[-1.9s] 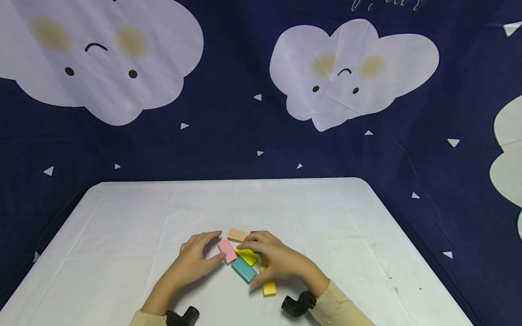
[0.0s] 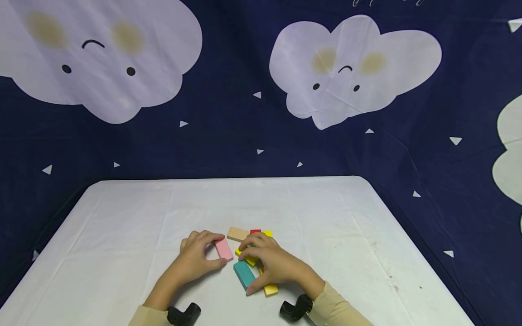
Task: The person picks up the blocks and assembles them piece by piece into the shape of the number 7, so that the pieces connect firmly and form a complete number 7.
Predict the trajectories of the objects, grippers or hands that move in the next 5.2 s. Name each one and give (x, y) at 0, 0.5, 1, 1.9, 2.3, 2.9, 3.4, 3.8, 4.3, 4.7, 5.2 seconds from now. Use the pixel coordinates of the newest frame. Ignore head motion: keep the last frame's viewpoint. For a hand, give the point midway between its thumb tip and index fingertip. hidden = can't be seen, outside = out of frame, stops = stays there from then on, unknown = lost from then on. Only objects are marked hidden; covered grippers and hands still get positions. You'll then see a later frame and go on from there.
teal block: (245, 275) (243, 261) (254, 254) (282, 252) (289, 258) (290, 270) (290, 280) stops
pink block: (223, 249) (221, 249) (220, 252) (215, 260) stops
left hand: (227, 250) (224, 251) (222, 253) (217, 261) stops
right hand: (242, 278) (242, 263) (250, 256) (279, 253) (284, 259) (285, 273) (285, 283) (285, 286) (291, 286) stops

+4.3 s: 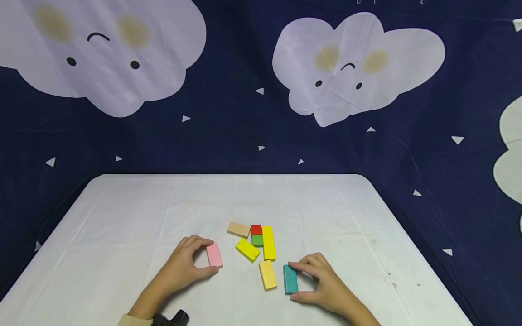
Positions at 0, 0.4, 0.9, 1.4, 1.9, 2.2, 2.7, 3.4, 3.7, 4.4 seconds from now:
pink block: (214, 255) (214, 255) (214, 256) (214, 256) (219, 248) (235, 240) (258, 232) (281, 234) (287, 238) (288, 246)
left hand: (217, 258) (217, 258) (217, 258) (217, 257) (222, 249) (238, 243) (261, 234) (283, 236) (289, 240) (290, 247)

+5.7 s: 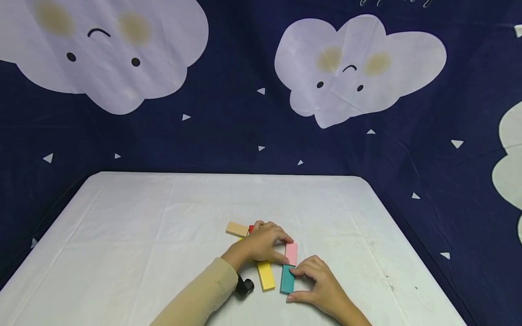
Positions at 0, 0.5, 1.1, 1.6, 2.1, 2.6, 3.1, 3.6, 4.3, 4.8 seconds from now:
left hand: (292, 253) (291, 254) (290, 254) (282, 246) (259, 235) (240, 237) (247, 252) stops
right hand: (289, 288) (289, 287) (289, 283) (289, 272) stops

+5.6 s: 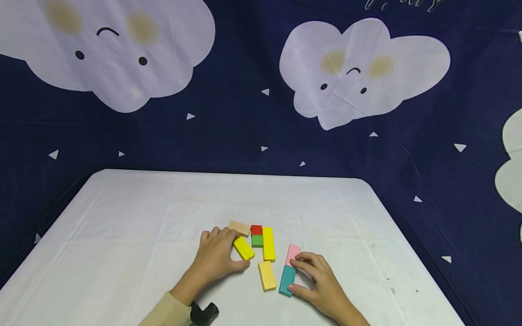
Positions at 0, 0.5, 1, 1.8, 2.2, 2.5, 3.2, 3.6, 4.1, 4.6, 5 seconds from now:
short bright yellow block: (244, 248) (243, 244) (252, 233) (275, 227) (286, 227) (294, 227) (298, 234) stops
left hand: (245, 250) (243, 245) (253, 236) (275, 229) (286, 229) (295, 229) (298, 235) stops

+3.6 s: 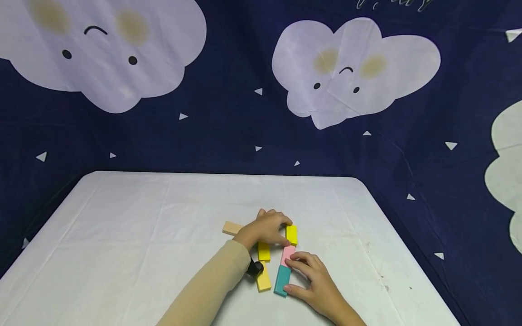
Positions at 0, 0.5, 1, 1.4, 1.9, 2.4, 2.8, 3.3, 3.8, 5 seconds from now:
left hand: (293, 235) (293, 236) (291, 236) (291, 235) (292, 235) (292, 233) (293, 237) (293, 237) (292, 236) (247, 225)

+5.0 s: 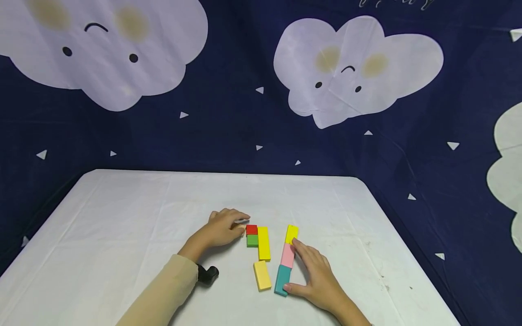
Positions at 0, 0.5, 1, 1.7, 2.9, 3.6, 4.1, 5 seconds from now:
long bright yellow block: (264, 244) (264, 244) (264, 244) (261, 244) (262, 245) (263, 243) (268, 230) (282, 213)
left hand: (248, 224) (240, 229) (248, 230) (270, 243) (271, 243) (269, 244) (274, 230) (287, 212)

